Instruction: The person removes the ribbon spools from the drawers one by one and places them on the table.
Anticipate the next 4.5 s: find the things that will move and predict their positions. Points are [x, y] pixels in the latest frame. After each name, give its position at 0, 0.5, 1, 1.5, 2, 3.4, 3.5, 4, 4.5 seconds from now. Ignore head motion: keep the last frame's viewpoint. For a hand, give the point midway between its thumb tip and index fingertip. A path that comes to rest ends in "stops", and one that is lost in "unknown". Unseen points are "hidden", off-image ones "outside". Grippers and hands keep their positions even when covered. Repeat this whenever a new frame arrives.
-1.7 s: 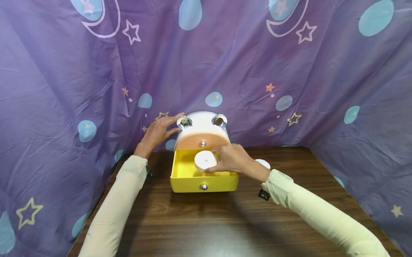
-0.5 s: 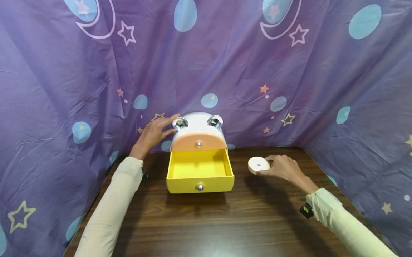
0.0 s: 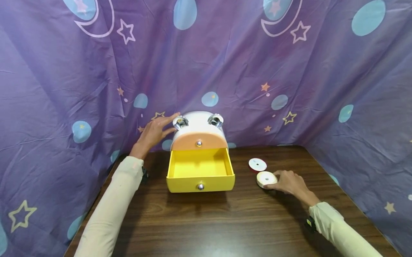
right hand: [272, 179] [270, 177] [272, 175] [270, 167] [256, 162] [218, 170] [216, 172] [210, 181] [208, 185]

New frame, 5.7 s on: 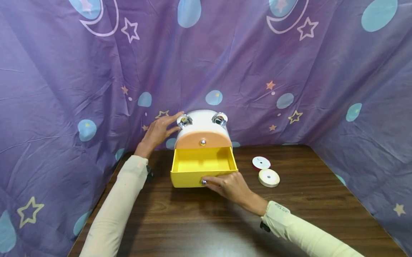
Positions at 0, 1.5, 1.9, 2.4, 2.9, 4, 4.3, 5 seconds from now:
yellow drawer with silver knob: [204, 171] [204, 160] stops
right hand: [211, 182] [210, 163] [209, 159] [210, 156] [210, 157] [211, 169] stops

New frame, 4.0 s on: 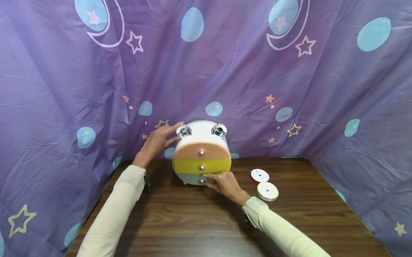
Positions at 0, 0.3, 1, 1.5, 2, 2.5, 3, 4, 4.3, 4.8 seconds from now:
pale green drawer with silver knob: [200, 180] [200, 180] [200, 180] [200, 180] [200, 180] [200, 180] [199, 180] [201, 186] [201, 188] [201, 192]
right hand: [209, 179] [208, 180] [208, 180] [209, 181] [208, 181] [208, 181] [208, 181] [207, 188] [207, 193] [207, 198]

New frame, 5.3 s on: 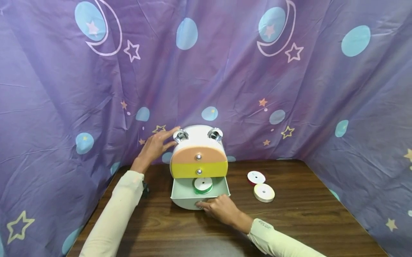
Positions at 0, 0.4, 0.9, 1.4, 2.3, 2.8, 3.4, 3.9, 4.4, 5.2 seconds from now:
white spool of green ribbon: [203, 185] [203, 185] [203, 185] [203, 185] [203, 186] [202, 186] [202, 189] [203, 189] [205, 186] [234, 182]
right hand: [206, 204] [206, 206] [206, 207] [202, 200] [210, 189] [210, 190] [211, 191] [212, 192] [213, 190] [240, 183]

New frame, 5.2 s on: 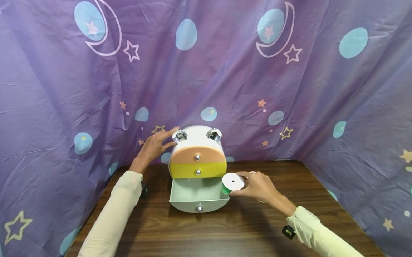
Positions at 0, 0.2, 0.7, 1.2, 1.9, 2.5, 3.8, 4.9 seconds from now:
white spool of green ribbon: [233, 183] [242, 185] [246, 189] [243, 188] stops
right hand: [238, 183] [247, 184] [251, 188] [248, 188] [248, 188] [249, 187] [219, 190] [205, 208]

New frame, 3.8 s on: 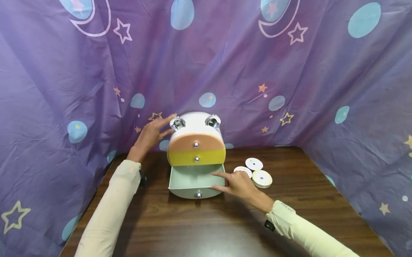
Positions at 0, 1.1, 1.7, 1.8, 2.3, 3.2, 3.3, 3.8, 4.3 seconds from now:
pale green drawer with silver knob: [198, 186] [197, 185] [197, 185] [197, 183] [197, 180] [196, 172] stops
right hand: [218, 179] [205, 196] [204, 193] [204, 192] [204, 187] [203, 175] stops

